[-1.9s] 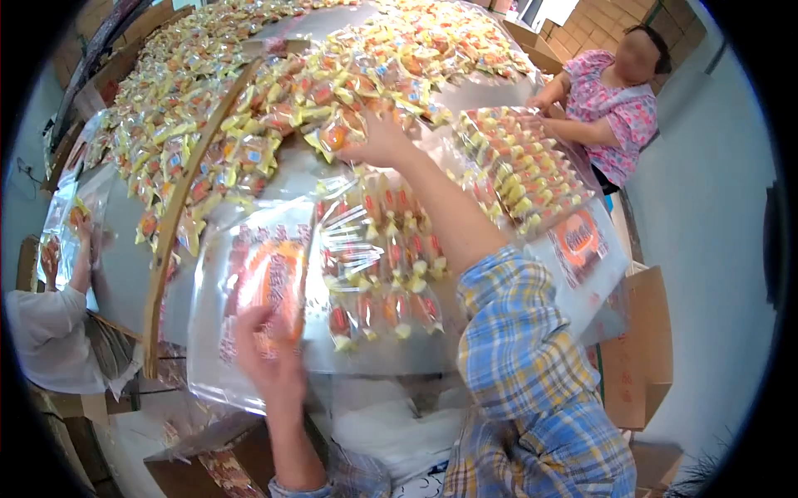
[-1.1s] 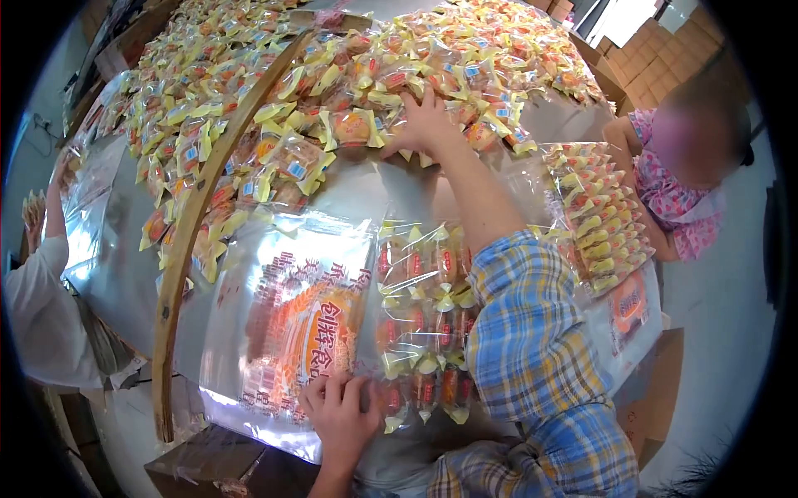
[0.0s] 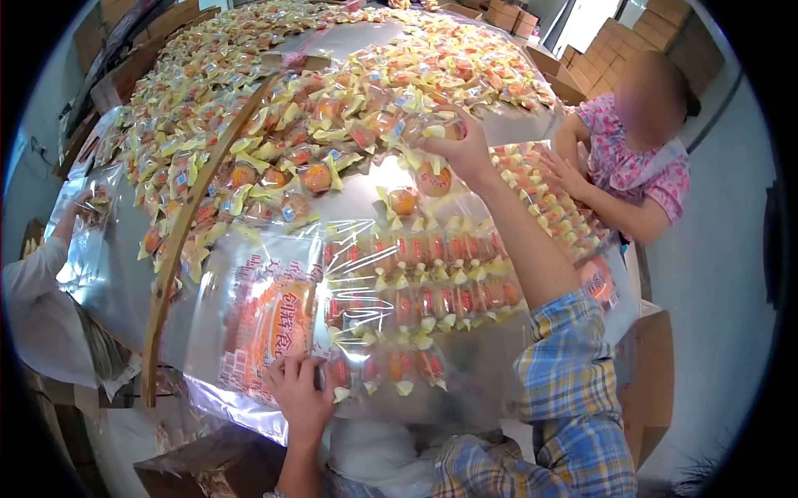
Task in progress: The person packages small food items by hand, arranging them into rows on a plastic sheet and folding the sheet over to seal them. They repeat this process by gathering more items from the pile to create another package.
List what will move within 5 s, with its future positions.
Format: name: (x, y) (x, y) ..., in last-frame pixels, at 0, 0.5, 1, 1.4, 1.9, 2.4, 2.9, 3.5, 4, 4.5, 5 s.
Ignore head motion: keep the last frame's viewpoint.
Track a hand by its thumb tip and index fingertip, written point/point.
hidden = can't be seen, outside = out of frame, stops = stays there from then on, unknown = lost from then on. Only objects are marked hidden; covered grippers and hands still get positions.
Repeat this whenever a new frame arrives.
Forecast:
handful of yellow-wrapped cakes: (434, 129) (537, 287) (539, 384) (510, 427) (497, 423) (475, 412) (483, 394) (486, 393) (483, 378) (484, 359) (484, 356)
small cake in yellow wrapper: hidden hidden (488, 427) (457, 397) (455, 385) (452, 374) (453, 373) (455, 368) hidden hidden hidden
round cake in yellow wrapper: (433, 179) (501, 245) stops
left hand: (324, 371)/(319, 363) (321, 391)/(315, 388) (488, 453)/(478, 424) (461, 410)/(441, 388) (464, 416)/(443, 378) (447, 409)/(455, 391) (451, 400)/(451, 389) (445, 401)/(447, 382) (464, 394)/(479, 369) (465, 386)/(474, 366) (471, 378)/(479, 354)
right hand: (417, 142)/(428, 112) (566, 313)/(560, 244) (556, 415)/(557, 364) (493, 447)/(524, 415) (468, 451)/(507, 393) (453, 440)/(481, 398) (471, 418)/(491, 371) (480, 406)/(499, 362) (485, 400)/(482, 352) (477, 375)/(500, 349) (484, 395)/(496, 362)

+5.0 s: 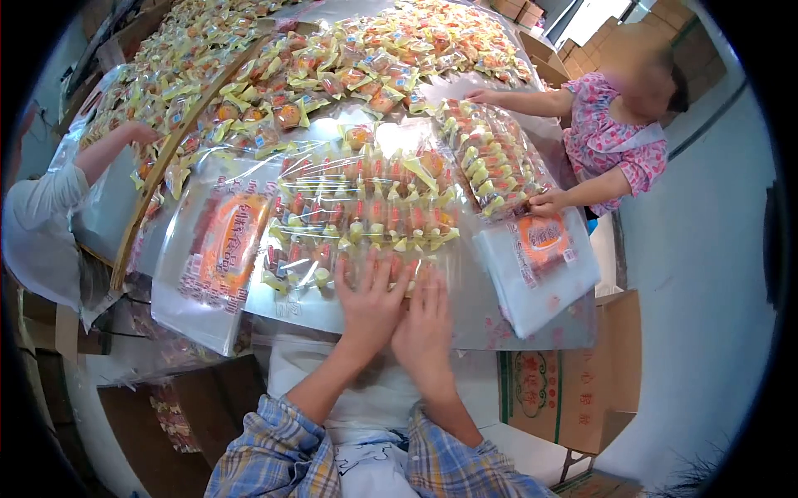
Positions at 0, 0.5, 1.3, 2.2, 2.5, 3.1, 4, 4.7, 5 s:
round cake in yellow wrapper: (430, 164) (419, 169) (410, 308) (410, 297) (410, 296) (412, 276) hidden hidden hidden
left hand: (400, 291)/(408, 266) (398, 290)/(406, 269) (384, 291)/(397, 264) (392, 317)/(407, 273) (396, 317)/(408, 273) (397, 313)/(408, 279) (406, 300)/(415, 275) (402, 302)/(408, 261) (352, 298)/(352, 260)
right hand: (411, 309)/(423, 273) (418, 173)/(417, 150) (411, 326)/(416, 294) (423, 311)/(426, 279) (420, 304)/(413, 281) (416, 305)/(416, 279) (436, 298)/(436, 274) (424, 293)/(427, 263) (410, 298)/(418, 272)

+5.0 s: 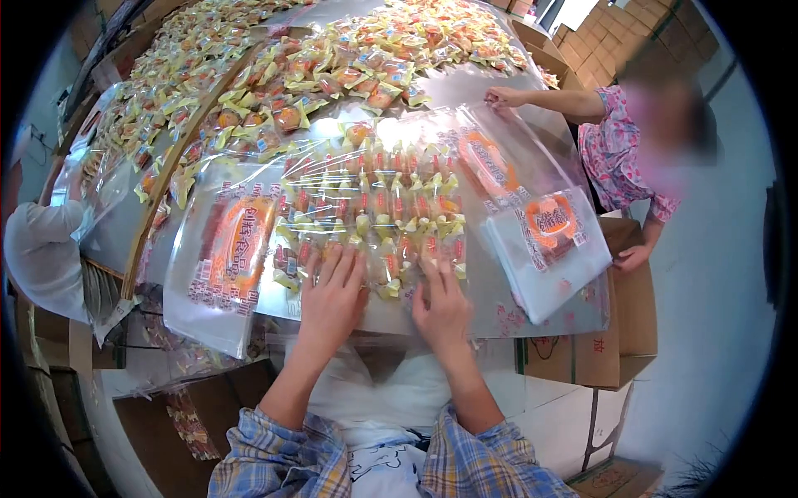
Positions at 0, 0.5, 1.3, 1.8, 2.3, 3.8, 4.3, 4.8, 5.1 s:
left hand: (362, 292)/(359, 254) (363, 285)/(360, 250) (348, 275)/(350, 258) (354, 277)/(337, 256) (382, 281)/(374, 251) (372, 282)/(376, 263) (371, 283)/(380, 264) (378, 276)/(383, 258) (376, 271)/(383, 253)
right hand: (420, 289)/(427, 263) (385, 297)/(382, 258) (397, 281)/(403, 249) (428, 292)/(435, 260) (412, 279)/(415, 246) (398, 285)/(408, 250) stops

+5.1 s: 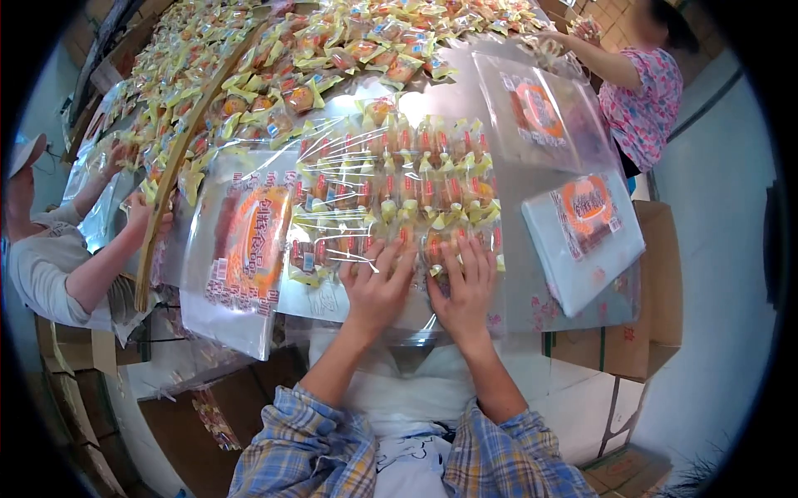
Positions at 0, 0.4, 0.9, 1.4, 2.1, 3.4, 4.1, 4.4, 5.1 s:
round cake in yellow wrapper: (379, 110) (379, 110) (379, 110) (379, 110) (379, 110) (293, 97) (404, 113) (473, 212) (462, 297)
left hand: (405, 266)/(412, 246) (404, 267)/(414, 250) (410, 268)/(414, 250) (428, 280)/(426, 252) (422, 270)/(429, 240) (427, 297)/(434, 273) (422, 279)/(425, 257) stops
right hand: (433, 277)/(443, 243) (435, 277)/(445, 243) (428, 269)/(441, 238) (455, 279)/(461, 238) (452, 285)/(455, 261) (288, 113)/(304, 85) (423, 134)/(400, 118) (496, 232)/(471, 220) (466, 325)/(449, 306)

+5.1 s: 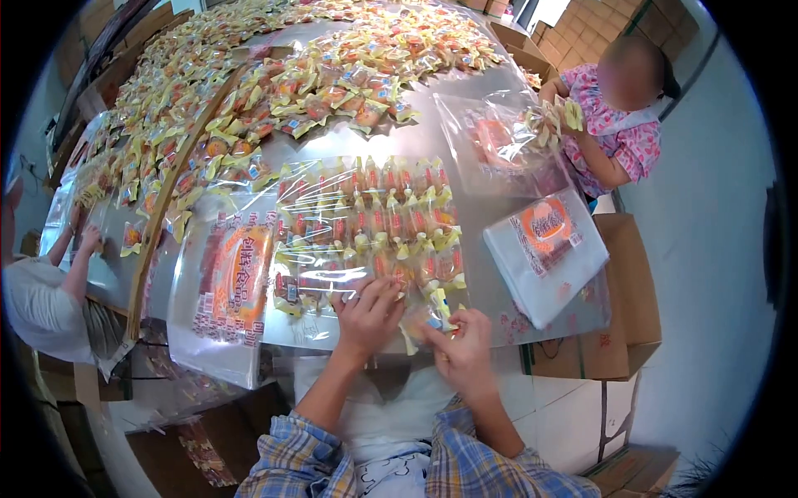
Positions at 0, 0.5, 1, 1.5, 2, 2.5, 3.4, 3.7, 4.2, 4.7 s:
round cake in yellow wrapper: (433, 317) (418, 328) (425, 317) (420, 308) (420, 298) (417, 298) (411, 293) stops
left hand: (397, 301)/(395, 288) (397, 302)/(395, 288) (393, 301)/(391, 288) (393, 300)/(393, 285) (390, 301)/(392, 285) (386, 300)/(395, 283) (386, 296)/(387, 272) (386, 295)/(388, 264) (384, 287)/(382, 262) (385, 289)/(381, 254)
right hand: (439, 343)/(422, 326) (399, 350)/(419, 308) (418, 324)/(427, 289) (417, 319)/(426, 281) (422, 311)/(418, 275) (420, 306)/(422, 265) (414, 299)/(415, 259) (413, 298)/(412, 257) (414, 286)/(413, 249) (400, 293)/(414, 258)

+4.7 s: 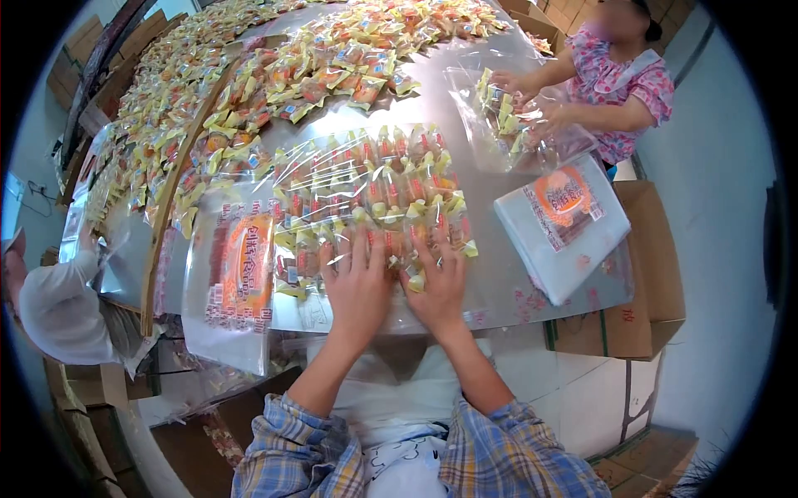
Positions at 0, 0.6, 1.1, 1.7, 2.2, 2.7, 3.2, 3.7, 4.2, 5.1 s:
round cake in yellow wrapper: (415, 271) (414, 275) (415, 277) (416, 277) (421, 283) (389, 297) (392, 298) (392, 299) (405, 291) (400, 292)
left hand: (389, 270)/(381, 233) (380, 272)/(370, 248) (379, 273)/(367, 249) (377, 272)/(365, 249) (376, 273)/(366, 248) (376, 274)/(368, 250) (378, 275)/(368, 251) (379, 275)/(367, 249) (379, 274)/(366, 249) (375, 275)/(370, 254)
right hand: (405, 273)/(416, 236) (405, 273)/(413, 243) (409, 274)/(415, 244) (409, 276)/(414, 242) (410, 279)/(417, 246) (389, 304)/(376, 264) (390, 302)/(382, 262) (389, 301)/(384, 266) (387, 304)/(401, 273) (389, 301)/(394, 264)

